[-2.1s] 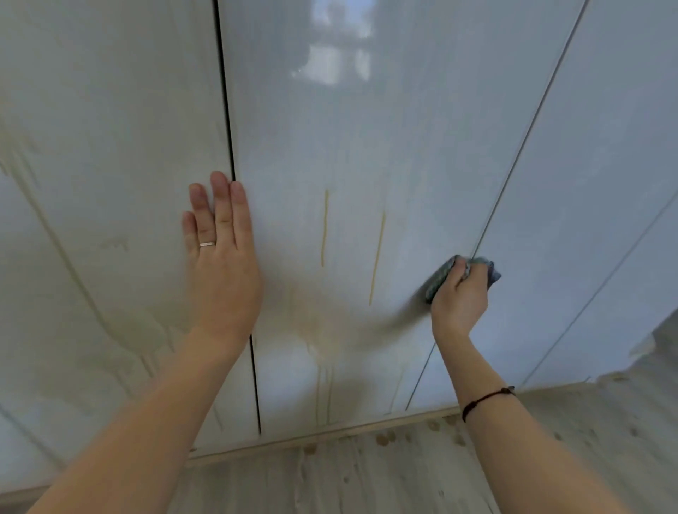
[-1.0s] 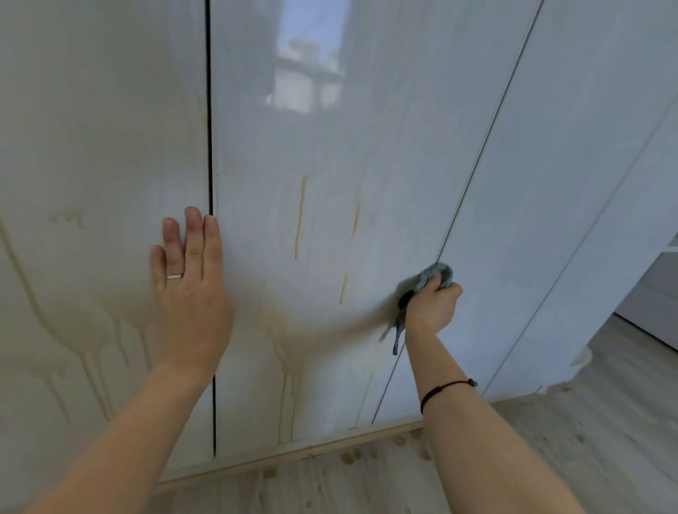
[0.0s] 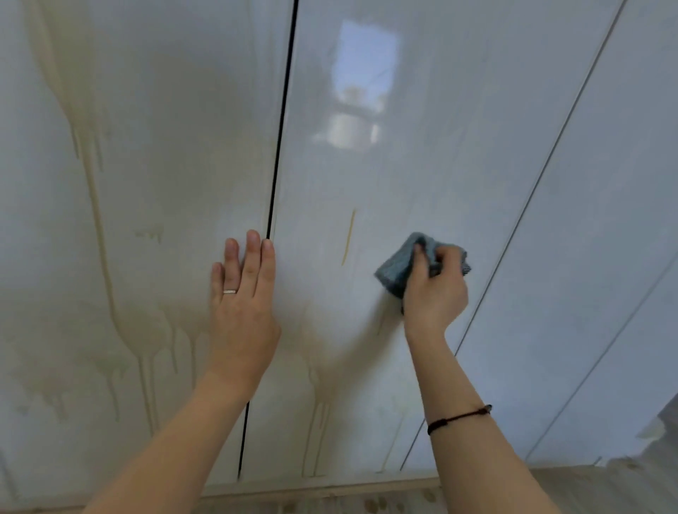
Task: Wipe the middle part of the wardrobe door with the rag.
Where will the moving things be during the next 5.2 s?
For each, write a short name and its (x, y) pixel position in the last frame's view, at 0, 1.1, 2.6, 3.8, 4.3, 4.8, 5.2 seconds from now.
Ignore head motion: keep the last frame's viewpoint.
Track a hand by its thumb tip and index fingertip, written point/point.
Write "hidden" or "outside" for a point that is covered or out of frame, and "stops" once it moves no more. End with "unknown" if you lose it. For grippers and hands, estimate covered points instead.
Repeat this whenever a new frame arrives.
blue-gray rag: (411, 263) (316, 210) (393, 268) (309, 316) (283, 299) (274, 340) (288, 341)
left hand: (246, 315)/(258, 244) (221, 295)/(245, 260) (226, 300)/(245, 252) (222, 298)/(247, 252) (215, 312)/(240, 276) (227, 309)/(242, 278) (227, 310)/(242, 276)
right hand: (411, 256)/(417, 265) (291, 235)/(312, 242) (383, 274)/(397, 273) (287, 314)/(303, 322) (271, 298)/(280, 289) (274, 337)/(275, 328) (292, 330)/(290, 320)

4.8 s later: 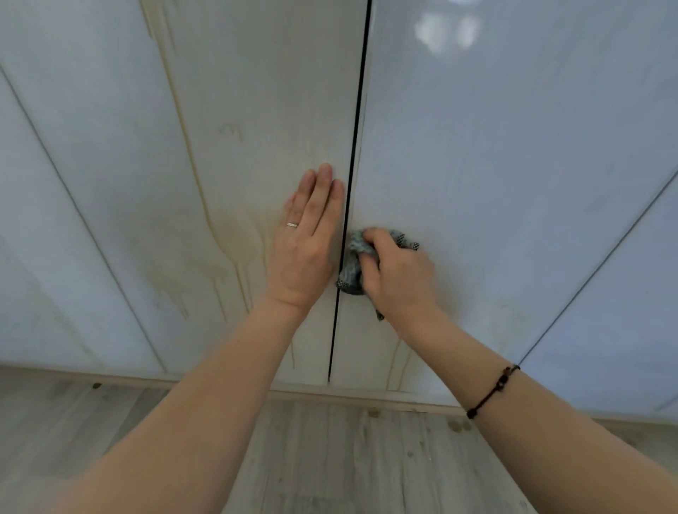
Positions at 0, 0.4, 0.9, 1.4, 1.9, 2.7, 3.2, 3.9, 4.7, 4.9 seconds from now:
blue-gray rag: (363, 256) (379, 257) (398, 331) (401, 316) (419, 300) (449, 331) (484, 342) (505, 363) (497, 384) (485, 396)
left hand: (315, 216)/(329, 184) (315, 218)/(329, 182) (313, 229)/(328, 182) (317, 236)/(330, 179) (317, 234)/(327, 176) (320, 236)/(327, 177) (324, 233)/(327, 178) (326, 235)/(329, 179) (330, 226)/(327, 177) (331, 226)/(329, 180)
right hand: (363, 252)/(363, 244) (384, 245)/(381, 235) (399, 314)/(400, 302) (398, 309)/(407, 297) (413, 297)/(420, 285) (445, 328)/(456, 325) (488, 357)/(493, 340) (513, 369)/(512, 351) (510, 397)/(504, 381) (496, 394)/(489, 389)

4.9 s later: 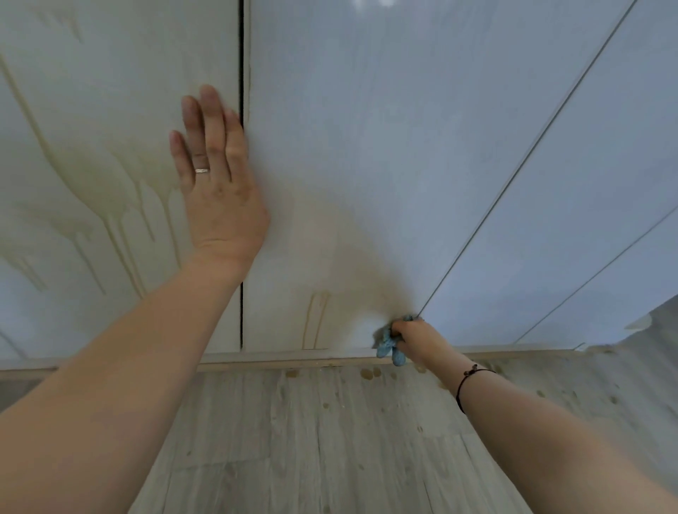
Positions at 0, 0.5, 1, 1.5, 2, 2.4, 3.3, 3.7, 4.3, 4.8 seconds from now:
blue-gray rag: (392, 340) (473, 180) (386, 327) (409, 249) (371, 329) (370, 325) (361, 283) (344, 340) (343, 311) (307, 354)
left hand: (224, 167)/(215, 107) (225, 171)/(212, 103) (224, 171)/(212, 103) (223, 176)/(216, 107) (216, 211)/(227, 192) (223, 293)/(206, 292) (230, 289)/(217, 284) (228, 286)/(224, 284) (224, 290)/(223, 286) (230, 290)/(226, 283)
right hand: (400, 337)/(396, 334) (477, 184)/(478, 187) (395, 326)/(388, 314) (431, 256)/(432, 231) (378, 330)/(390, 334) (373, 318)/(389, 329) (355, 262)/(388, 274) (341, 317)/(362, 325) (352, 295)/(369, 306) (314, 332)/(329, 339)

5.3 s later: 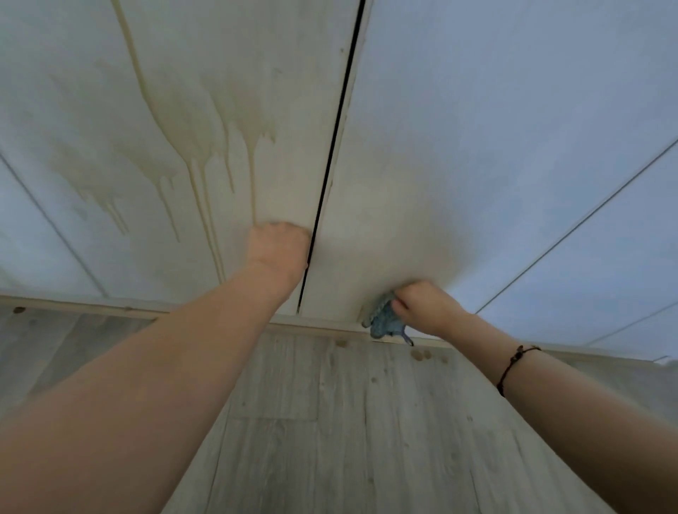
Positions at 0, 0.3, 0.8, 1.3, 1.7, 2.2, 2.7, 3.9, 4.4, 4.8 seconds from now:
blue-gray rag: (386, 317) (425, 229) (377, 340) (334, 206) (361, 342) (334, 186) (297, 325) (368, 342) (302, 178) (290, 326)
left hand: (297, 257)/(293, 249) (299, 251)/(295, 241) (300, 255)/(297, 248) (298, 250)/(293, 248) (301, 254)/(290, 248) (283, 252)/(289, 244) (283, 266)/(277, 259) (283, 251)/(285, 244) (286, 261)/(278, 248) (293, 271)/(286, 258)
right hand: (394, 301)/(405, 310) (455, 200)/(476, 224) (385, 328)/(393, 336) (366, 180)/(370, 205) (369, 331)/(375, 335) (357, 171)/(364, 195) (312, 311)/(320, 320) (374, 325)/(384, 333) (330, 158)/(342, 182) (304, 308)/(310, 313)

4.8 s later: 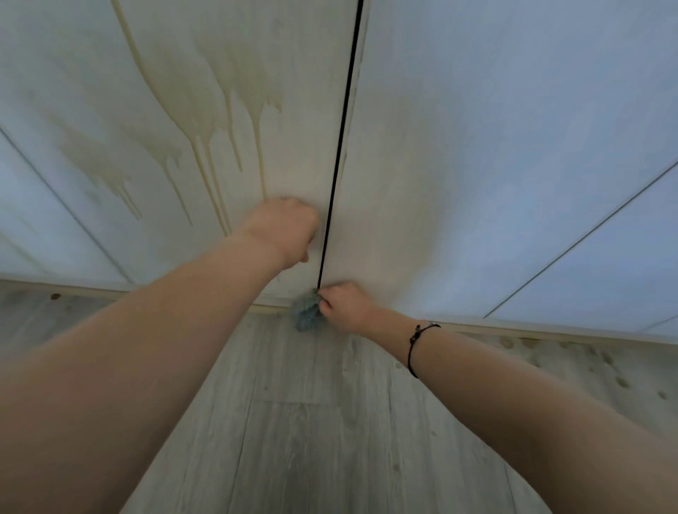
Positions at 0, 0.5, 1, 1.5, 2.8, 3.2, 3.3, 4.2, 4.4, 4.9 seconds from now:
blue-gray rag: (307, 311) (352, 315) (475, 332) (614, 198) outside (308, 112) (293, 103) (295, 189) (336, 5) (325, 54)
left hand: (308, 254)/(300, 240) (305, 240)/(305, 233) (307, 244)/(301, 234) (332, 265)/(310, 233) outside outside outside outside outside outside
right hand: (322, 292)/(328, 297) (367, 300)/(375, 310) (487, 314)/(490, 321) (668, 184)/(650, 196) outside (285, 123)/(297, 62) (283, 113)/(297, 58) (298, 190)/(306, 188) (334, 29)/(331, 20) (321, 79)/(315, 62)

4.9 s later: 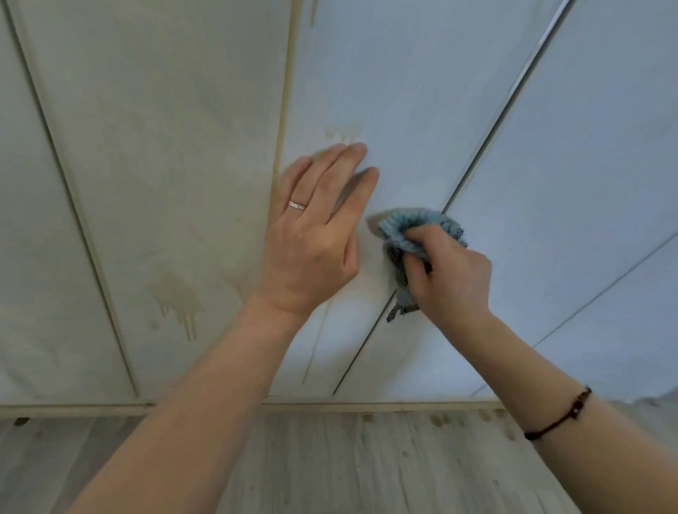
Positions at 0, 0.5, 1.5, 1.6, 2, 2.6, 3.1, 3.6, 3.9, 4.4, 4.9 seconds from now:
blue-gray rag: (411, 242) (354, 331) (418, 128) (385, 172) (348, 199) (294, 222) (289, 240) (260, 164) (233, 85) (366, 118) (350, 214)
left hand: (331, 207)/(359, 166) (295, 239)/(328, 200) (175, 241)/(168, 150) (178, 245)/(169, 152) (187, 239)/(182, 155) (181, 230)/(184, 163) (290, 173)/(297, 158) (268, 133)/(219, 91) (82, 158)/(66, 65) (136, 221)/(60, 108) (149, 226)/(66, 100)
right hand: (406, 256)/(403, 246) (369, 348)/(370, 338) (426, 133)/(425, 129) (386, 171)/(381, 167) (345, 205)/(339, 191) (295, 213)/(289, 202) (326, 177)/(320, 161) (244, 168)/(254, 200) (220, 40)/(279, 104) (373, 94)/(390, 150) (327, 178)/(375, 221)

